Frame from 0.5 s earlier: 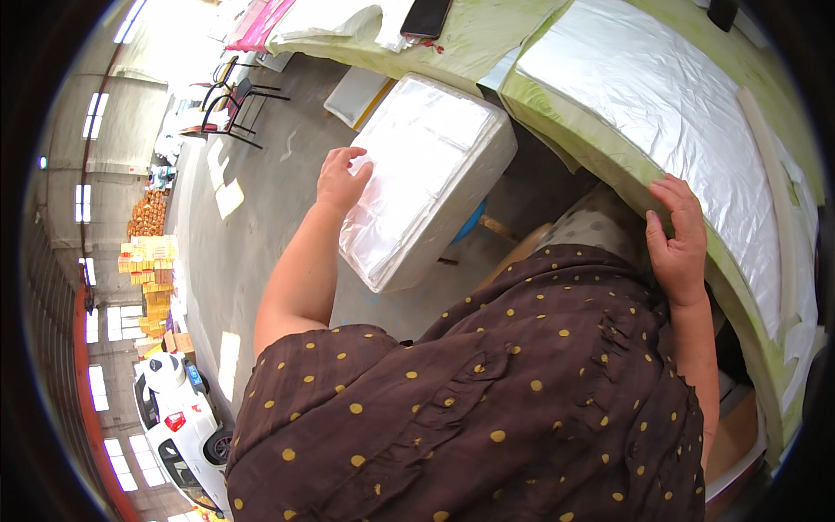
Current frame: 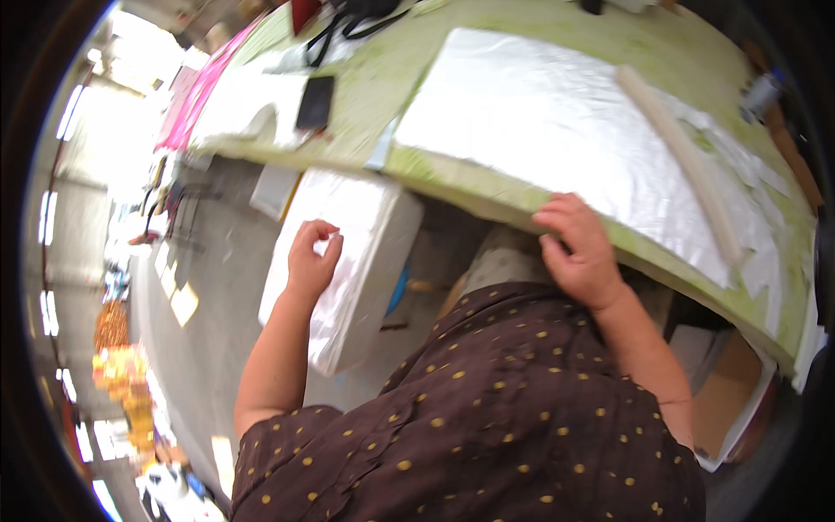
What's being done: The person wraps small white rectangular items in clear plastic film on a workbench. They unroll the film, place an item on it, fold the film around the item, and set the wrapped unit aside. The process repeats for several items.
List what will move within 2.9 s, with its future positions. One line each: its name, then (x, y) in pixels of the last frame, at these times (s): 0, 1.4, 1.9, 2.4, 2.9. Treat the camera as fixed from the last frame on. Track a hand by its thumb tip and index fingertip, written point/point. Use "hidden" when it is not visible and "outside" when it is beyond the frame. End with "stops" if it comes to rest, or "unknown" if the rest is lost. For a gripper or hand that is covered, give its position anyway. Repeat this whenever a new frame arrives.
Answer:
long cream-colored film roll: (688, 157) (713, 156) (756, 173) stops
left hand: (340, 239)/(335, 233) (589, 170)/(590, 135) (579, 153)/(577, 142) (519, 2)/outside unknown
right hand: (552, 239)/(545, 221) (720, 234)/(735, 218) unknown

